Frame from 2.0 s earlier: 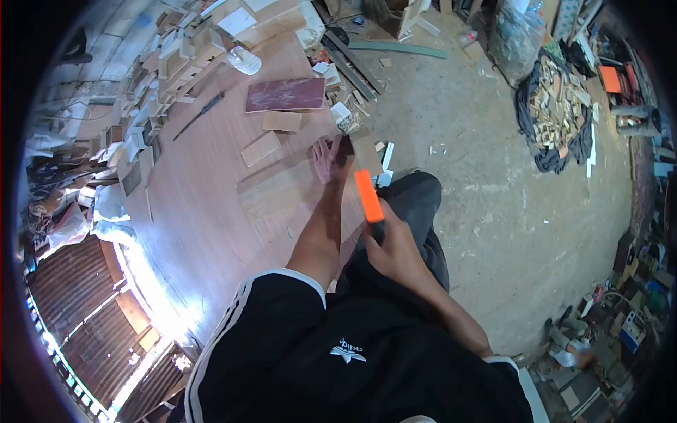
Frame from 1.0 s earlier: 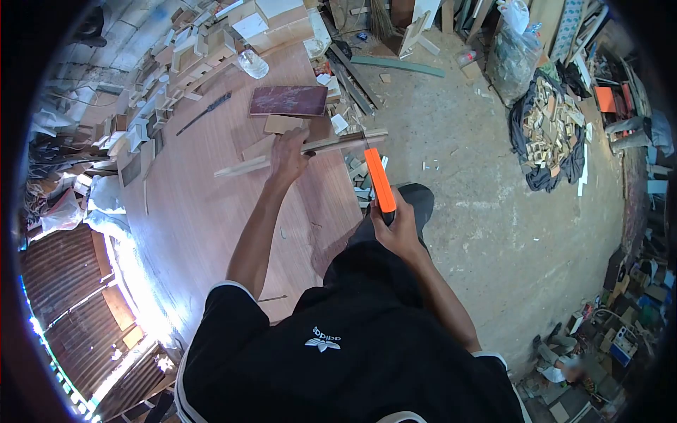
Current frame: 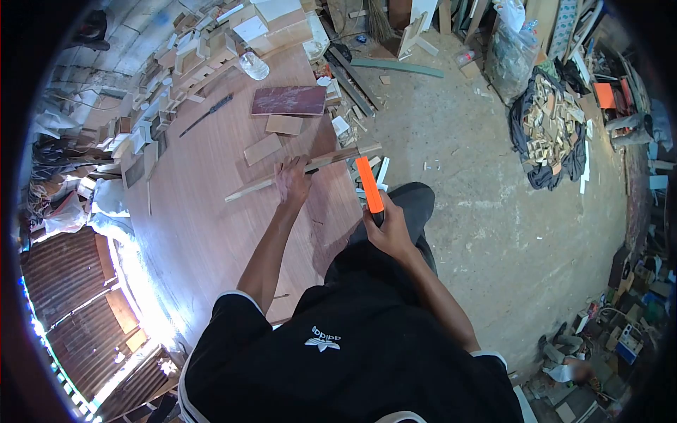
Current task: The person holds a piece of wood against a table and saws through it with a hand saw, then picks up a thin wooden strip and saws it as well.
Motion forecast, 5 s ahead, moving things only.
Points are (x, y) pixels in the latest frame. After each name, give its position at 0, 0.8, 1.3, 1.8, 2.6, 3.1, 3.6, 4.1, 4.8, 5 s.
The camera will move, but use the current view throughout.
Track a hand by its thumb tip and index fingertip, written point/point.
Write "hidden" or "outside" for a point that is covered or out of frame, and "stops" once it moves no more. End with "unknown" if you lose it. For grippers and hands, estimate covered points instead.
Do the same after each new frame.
hand saw with orange and black handle: (367, 178) (348, 144) (354, 154) (350, 156) (353, 207) (373, 202) (360, 195) (358, 201) (364, 207) (348, 166)
long light wooden board: (310, 167) (294, 189) (293, 198) (301, 193) (302, 192) (302, 190) (296, 183) stops
left hand: (309, 170)/(309, 161) (335, 193)/(319, 154) (339, 208)/(326, 159) (347, 166)/(340, 150) (347, 167)/(339, 152) (348, 161)/(340, 151) (339, 158)/(331, 144) (343, 163)/(335, 149) (338, 151)/(334, 147) (337, 152)/(334, 148)
right hand: (366, 212)/(367, 201) (342, 165)/(346, 157) (353, 183)/(356, 167) (348, 180)/(354, 163) (350, 251)/(357, 229) (373, 244)/(378, 229) (360, 239)/(366, 214) (355, 244)/(363, 231) (362, 239)/(363, 221) (351, 198)/(352, 184)

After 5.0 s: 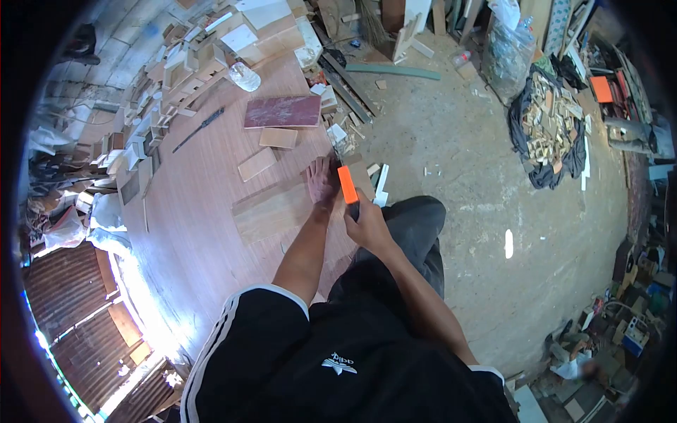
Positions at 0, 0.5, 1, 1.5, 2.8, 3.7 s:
hand saw with orange and black handle: (347, 182) (346, 176) (343, 173) (349, 182) (342, 184) (365, 236)
right hand: (351, 216)/(352, 201) (350, 213)/(350, 198) (345, 203)/(348, 188) (349, 211)/(351, 199) (344, 214)/(345, 194) (365, 282)/(372, 257)

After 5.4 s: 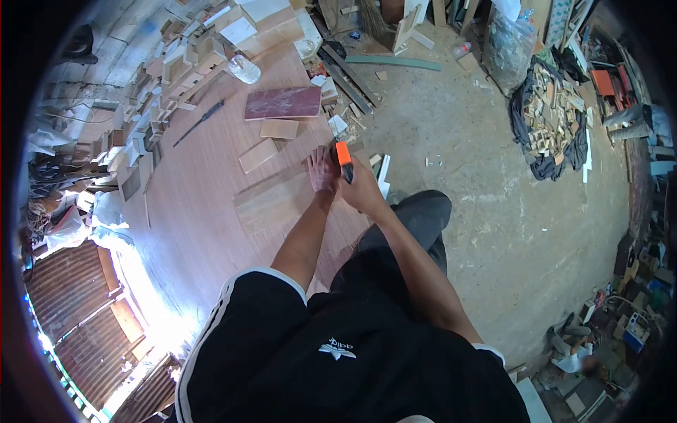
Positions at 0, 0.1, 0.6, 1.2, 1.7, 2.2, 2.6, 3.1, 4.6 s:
hand saw with orange and black handle: (343, 153) (341, 151) (339, 151) (351, 175) (352, 181) (355, 189) (345, 163) (346, 166) (346, 155)
right hand: (344, 176)/(344, 162) (341, 174)/(344, 162) (339, 171)/(342, 159) (352, 207)/(353, 194) (354, 212)/(355, 192) (356, 220)/(358, 204) (346, 189)/(348, 174) (348, 194)/(347, 174) (347, 175)/(353, 163)

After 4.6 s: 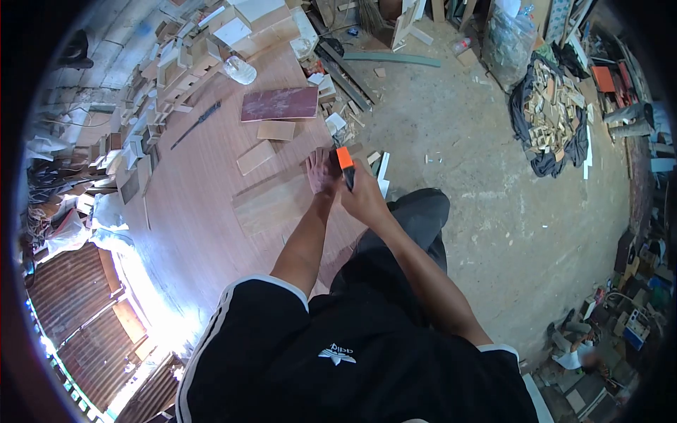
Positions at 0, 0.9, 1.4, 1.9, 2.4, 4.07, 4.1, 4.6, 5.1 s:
hand saw with orange and black handle: (344, 158) (341, 144) (346, 159) (337, 146) (338, 146) (346, 167) (344, 169) (345, 171) (346, 157)
right hand: (345, 178)/(350, 165) (341, 161)/(343, 155) (329, 136)/(331, 138) (339, 154)/(343, 146) (338, 166)/(342, 156) (351, 198)/(353, 184) (350, 195)/(352, 181) (347, 196)/(349, 179) (347, 178)/(349, 169)

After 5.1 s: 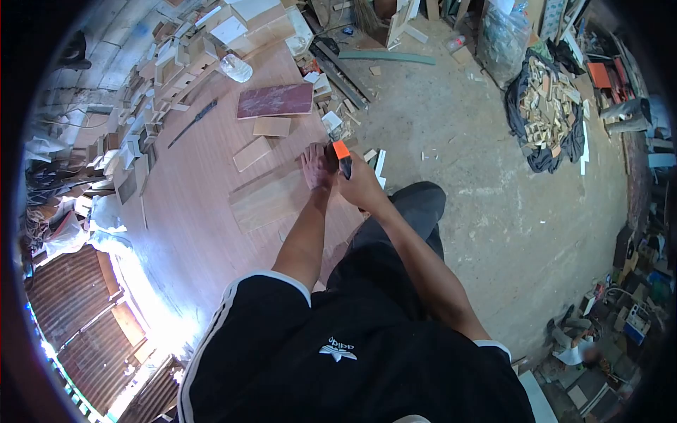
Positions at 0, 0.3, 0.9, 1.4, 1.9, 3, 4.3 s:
hand saw with orange and black handle: (341, 150) (362, 208) (369, 216) (361, 186) (367, 191) (349, 163) (343, 179)
long light wooden board: (292, 188) (291, 189) (292, 189) (289, 184) (294, 165) (294, 171) (291, 187)
left hand: (331, 144)/(325, 146) (328, 147)/(324, 147) (330, 145)/(324, 144) (335, 150)/(322, 145) (318, 159)/(317, 143) (310, 166)/(307, 152) (330, 143)/(323, 147)
right hand: (342, 171)/(344, 162) (365, 244)/(365, 222) (371, 253)/(372, 234) (361, 215)/(364, 204) (368, 223)/(371, 217) (353, 192)/(354, 183) (345, 212)/(352, 196)

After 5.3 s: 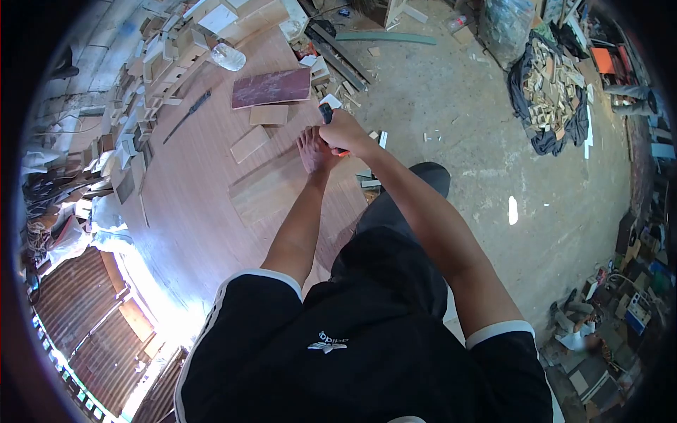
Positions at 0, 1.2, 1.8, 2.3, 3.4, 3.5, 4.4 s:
hand saw with orange and black handle: (330, 118) (362, 181) (354, 175) (382, 219) (338, 143) (345, 154) (377, 228)
left hand: (329, 136)/(322, 130) (327, 131)/(321, 132) (324, 123)/(318, 126) (324, 125)/(320, 125) (324, 125)/(320, 127) (323, 126)/(317, 127) (318, 127)/(315, 128)
right hand: (327, 131)/(325, 131) (366, 213)/(366, 198) (361, 207)/(360, 188) (381, 275)/(395, 239) (343, 173)/(346, 153) (348, 184)/(352, 163) (380, 282)/(385, 243)

